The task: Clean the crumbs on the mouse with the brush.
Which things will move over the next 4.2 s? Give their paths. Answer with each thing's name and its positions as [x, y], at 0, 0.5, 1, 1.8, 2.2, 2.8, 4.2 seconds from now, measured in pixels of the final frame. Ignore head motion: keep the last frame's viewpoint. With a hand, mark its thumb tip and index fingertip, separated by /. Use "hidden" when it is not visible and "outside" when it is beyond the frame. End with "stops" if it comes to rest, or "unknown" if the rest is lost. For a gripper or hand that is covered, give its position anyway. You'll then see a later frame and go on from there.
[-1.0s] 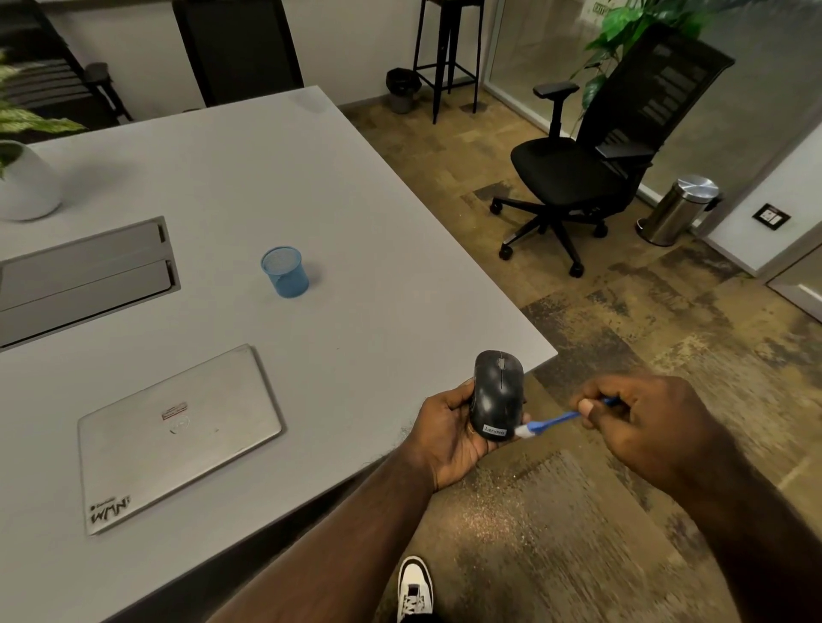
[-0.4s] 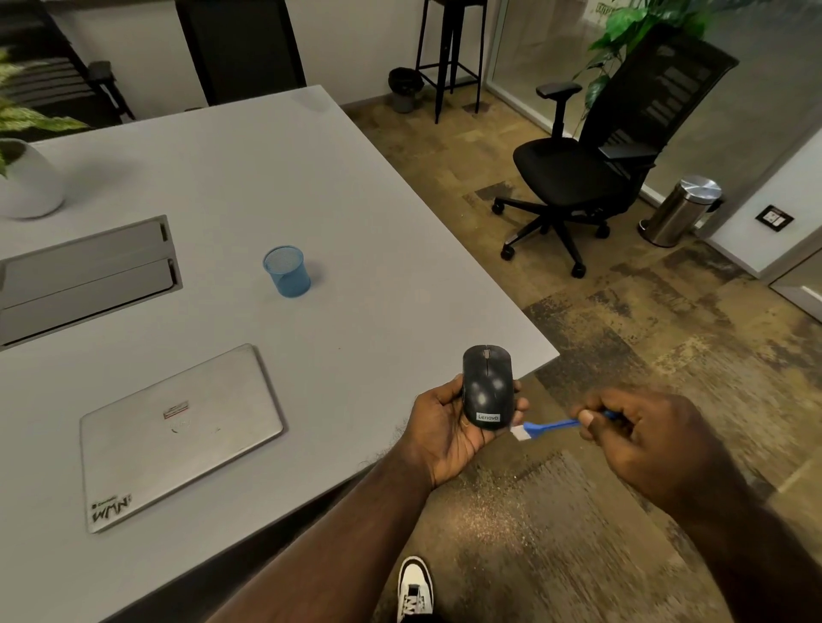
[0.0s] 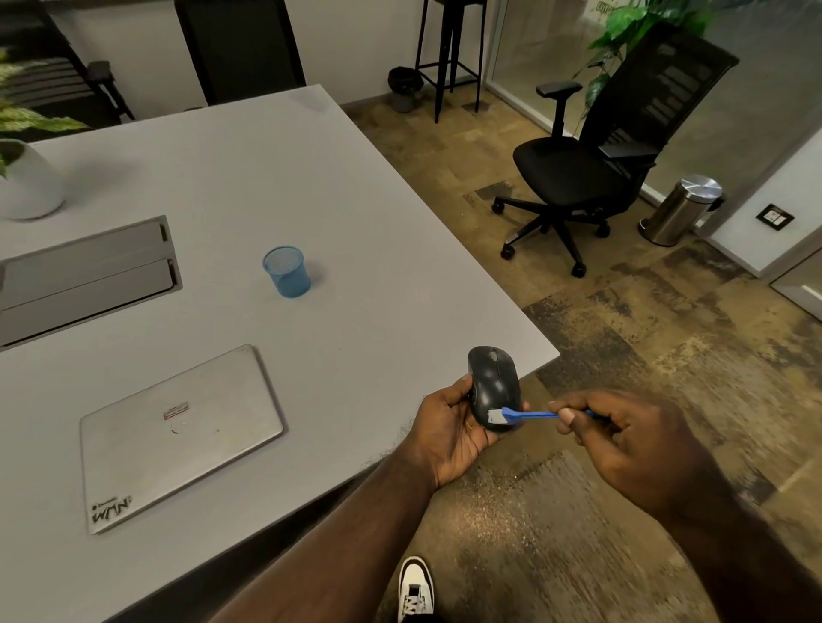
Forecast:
black computer mouse: [495, 387] [502, 391] [503, 398] [513, 413] [510, 412] [503, 408] [493, 403]
small blue brush: [539, 415] [534, 397] [555, 384] [557, 366] [535, 399] [551, 390] [541, 376]
left hand: [475, 380]/[503, 380] [476, 389]/[498, 387] [479, 390]/[504, 387] [490, 405]/[520, 396] [484, 404]/[512, 396] [479, 397]/[508, 398] [472, 392]/[508, 394]
right hand: [566, 420]/[548, 410] [553, 402]/[542, 397] [575, 389]/[563, 382] [573, 361]/[562, 356] [557, 386]/[541, 388] [573, 377]/[557, 376] [569, 371]/[554, 367]

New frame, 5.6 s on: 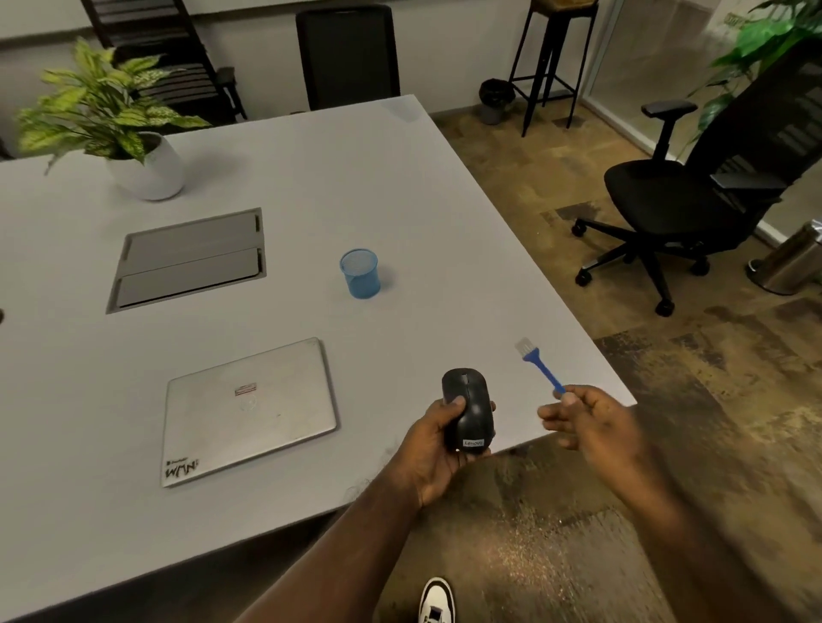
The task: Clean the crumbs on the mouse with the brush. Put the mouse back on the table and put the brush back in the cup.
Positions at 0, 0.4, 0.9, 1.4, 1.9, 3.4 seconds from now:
black computer mouse: [467, 410] [412, 369] [395, 354] [396, 364] [396, 366] [386, 360]
small blue brush: [546, 371] [441, 337] [413, 328] [413, 343] [410, 346] [342, 266]
left hand: [467, 404]/[474, 399] [407, 365]/[415, 363] [387, 349]/[393, 355] [391, 360]/[386, 365] [389, 362]/[381, 367] [275, 373]/[265, 352]
right hand: [565, 393]/[549, 392] [448, 357]/[439, 359] [420, 343]/[410, 343] [417, 354]/[414, 361] [415, 355]/[413, 363] [361, 259]/[364, 266]

